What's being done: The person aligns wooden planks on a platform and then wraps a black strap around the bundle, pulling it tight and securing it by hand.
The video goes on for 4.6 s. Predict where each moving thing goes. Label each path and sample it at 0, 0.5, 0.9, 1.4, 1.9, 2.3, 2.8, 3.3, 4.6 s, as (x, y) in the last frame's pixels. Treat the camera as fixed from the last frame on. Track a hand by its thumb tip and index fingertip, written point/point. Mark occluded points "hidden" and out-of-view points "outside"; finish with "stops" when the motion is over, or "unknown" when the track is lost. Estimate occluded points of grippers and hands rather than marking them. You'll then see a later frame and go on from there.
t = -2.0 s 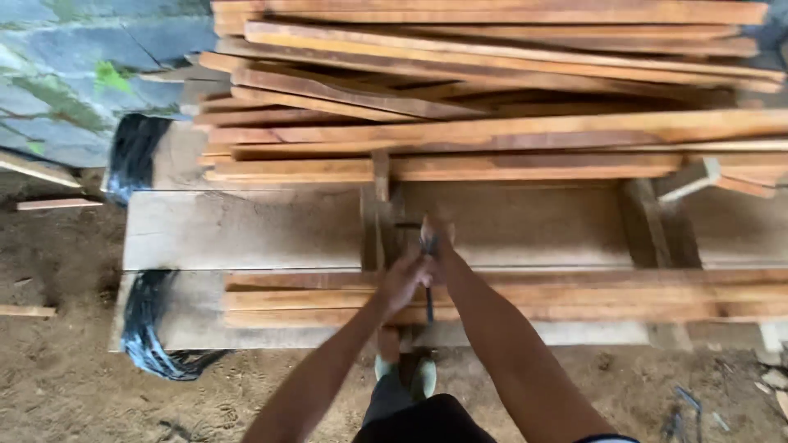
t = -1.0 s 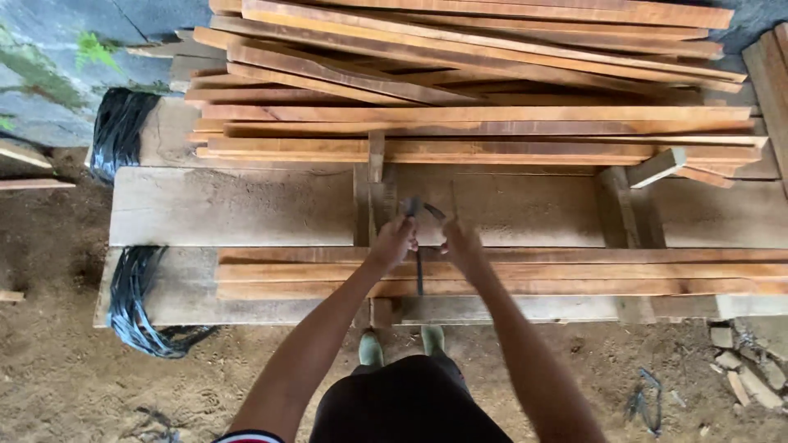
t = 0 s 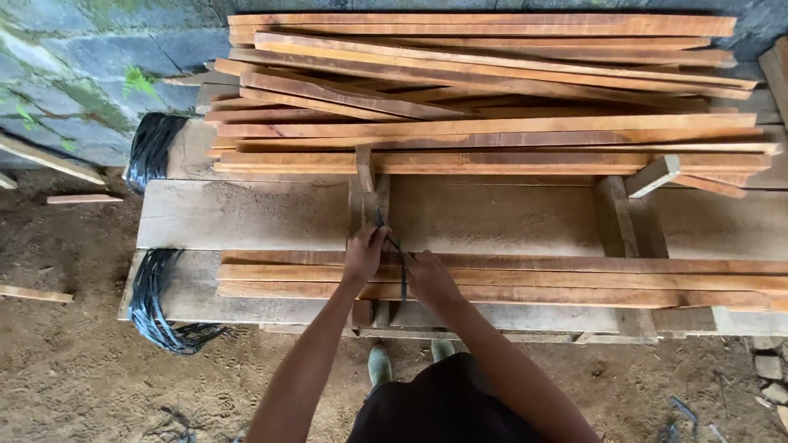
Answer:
left hand: (384, 227)/(389, 236) (389, 226)/(391, 233) (391, 249)/(387, 249) (404, 245)/(397, 244) (411, 244)/(409, 244) (411, 254)/(402, 246) (394, 251)/(395, 241) (402, 247)/(401, 242) (399, 254)/(392, 235)
right hand: (407, 270)/(405, 262) (405, 274)/(404, 260) (408, 269)/(403, 254) (407, 273)/(403, 261) (428, 244)/(423, 267) (384, 217)/(386, 236) (391, 247)/(399, 231) (402, 249)/(404, 242) (400, 249)/(407, 256)

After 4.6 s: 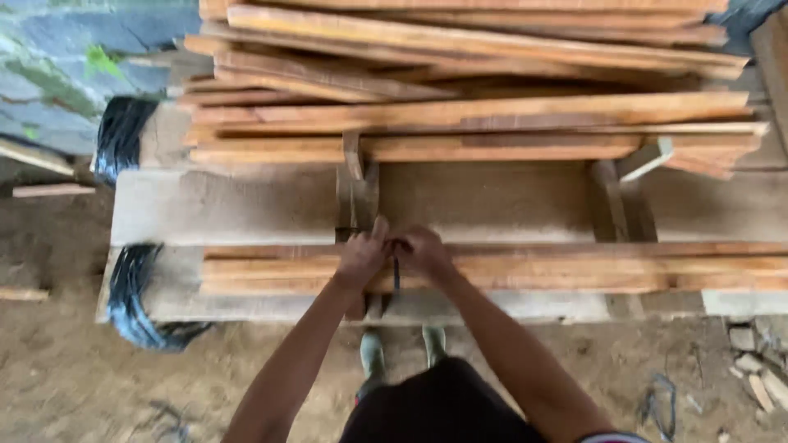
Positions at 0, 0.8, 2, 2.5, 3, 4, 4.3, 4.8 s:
bundle of wooden planks: (495, 268) (495, 268) (487, 265) (498, 260) (500, 258) (466, 268) (488, 252) (490, 268)
left hand: (389, 241)/(381, 222) (397, 246)/(386, 230) (393, 252)/(389, 248) (294, 238)/(283, 234) (295, 239)/(284, 221) (268, 304)/(274, 277) (188, 246)/(205, 229) (263, 228)/(272, 216)
right hand: (390, 237)/(398, 244) (397, 228)/(398, 233) (381, 212)/(392, 214) (415, 224)/(432, 240) (418, 232)/(426, 232) (276, 221)/(280, 208) (299, 223)/(315, 221) (283, 236)/(298, 238)

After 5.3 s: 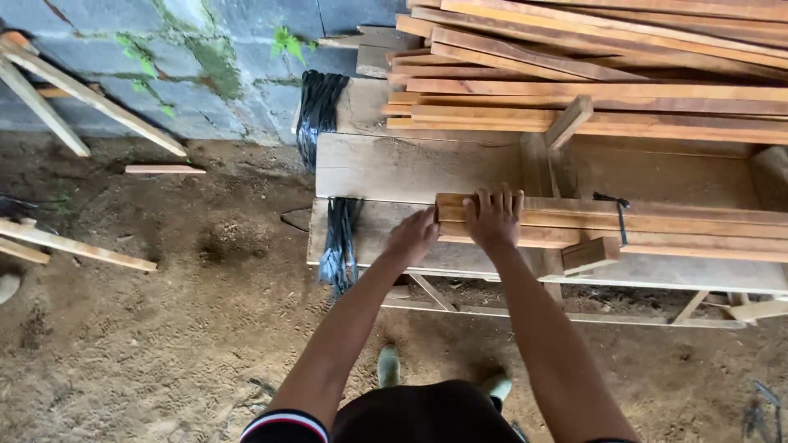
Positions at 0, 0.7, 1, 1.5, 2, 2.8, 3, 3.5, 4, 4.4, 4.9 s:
bundle of wooden planks: (677, 228) (679, 229) (674, 234) (673, 234) (670, 232) (670, 232) (670, 232) (679, 229) (667, 240) (667, 233) (681, 233)
black strap: hidden hidden (326, 237) (336, 208) (418, 218) (656, 201) (663, 186) outside (755, 209) (747, 211) (722, 215)
left hand: (433, 226)/(429, 207) (349, 231)/(333, 225) (346, 234)/(328, 227) (348, 181)/(343, 190) (415, 192)/(418, 204) (619, 180)/(606, 184) (664, 184)/(650, 184) (697, 233)/(673, 204) (684, 235)/(657, 217) (694, 224)/(661, 215) (702, 222)/(673, 215)
right hand: (470, 202)/(479, 197) (467, 203)/(481, 193) (467, 204)/(481, 195) (464, 205)/(482, 195) (483, 238)/(493, 208) (711, 233)/(707, 216) (699, 202)/(695, 182) (764, 166)/(761, 157) (744, 194)/(736, 208) (732, 198)/(719, 199) (714, 204)/(700, 206)

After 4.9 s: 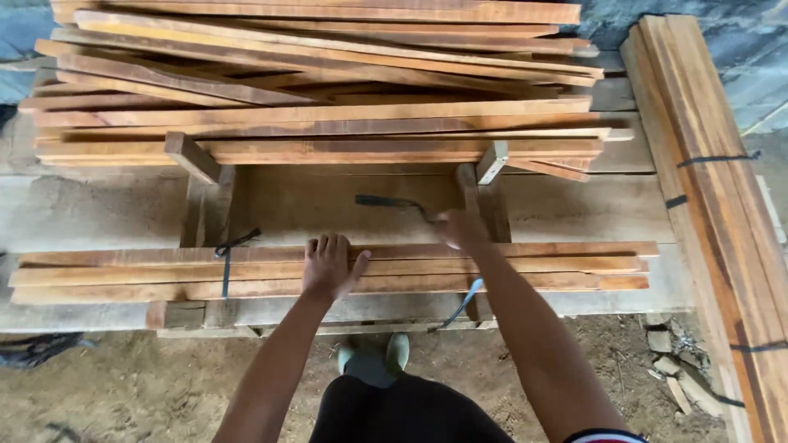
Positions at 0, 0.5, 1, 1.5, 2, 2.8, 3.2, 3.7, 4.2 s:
bundle of wooden planks: (335, 272) (340, 271) (354, 273) (357, 269) (339, 268) stops
black strap: (453, 231) (455, 235) (449, 240) (446, 239) (454, 240) (466, 264) (435, 307) (488, 283) (444, 263)
left hand: (368, 255)/(344, 249) (363, 253)/(345, 249) (379, 287)/(374, 246) (394, 263)/(388, 259) (409, 301)/(427, 290) (429, 305)/(438, 292) (426, 319)/(438, 314) (432, 307)/(445, 297) (439, 269)/(448, 260)
right hand: (441, 222)/(438, 221) (448, 227)/(444, 218) (444, 231)/(442, 233) (440, 230)/(439, 239) (445, 227)/(454, 230) (437, 228)/(433, 221) (445, 241)/(445, 234) (473, 258)/(464, 251) (449, 230)/(440, 224)

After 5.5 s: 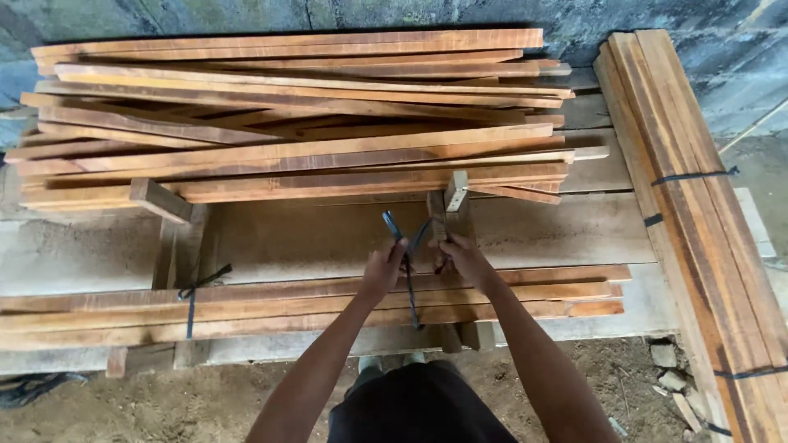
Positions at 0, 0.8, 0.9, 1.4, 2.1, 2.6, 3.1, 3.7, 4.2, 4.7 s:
black strap: (410, 277) (406, 287) (403, 284) (405, 288) (412, 287) (417, 281) (423, 282) (417, 279) (424, 274) (426, 284)
left hand: (407, 237)/(409, 258) (418, 251)/(415, 255) (421, 252)/(414, 252) (424, 255)/(416, 254) (410, 251)/(416, 253) (402, 239)/(412, 238) (425, 243)/(429, 251) (422, 245)/(414, 253) (403, 252)/(404, 259) (408, 240)/(419, 246)
right hand: (439, 242)/(432, 240) (439, 239)/(435, 239) (432, 239)/(433, 238) (425, 251)/(424, 261) (434, 259)/(425, 251) (430, 255)/(428, 248) (435, 241)/(447, 244) (423, 246)/(427, 248) (430, 215)/(435, 219) (420, 212)/(417, 225)

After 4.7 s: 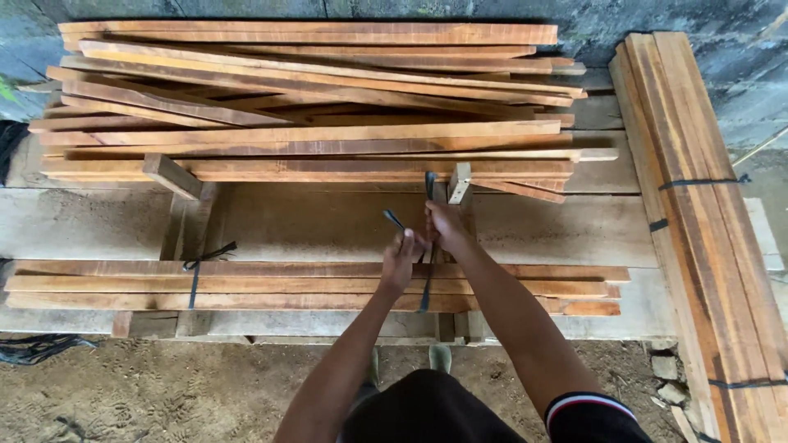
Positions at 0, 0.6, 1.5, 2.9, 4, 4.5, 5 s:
black strap: (430, 268) (423, 269) (425, 267) (421, 272) (419, 272) (422, 272) (422, 282)
left hand: (414, 224)/(424, 231) (413, 260)/(416, 284) (414, 231)/(429, 233) (409, 229)/(419, 245) (410, 234)/(421, 245) (411, 241)/(422, 253) (412, 233)/(420, 243)
right hand: (430, 198)/(426, 211) (395, 211)/(405, 227) (434, 216)/(432, 226) (414, 223)/(420, 227) (402, 231)/(408, 243) (407, 217)/(414, 229) (397, 254)/(401, 254)

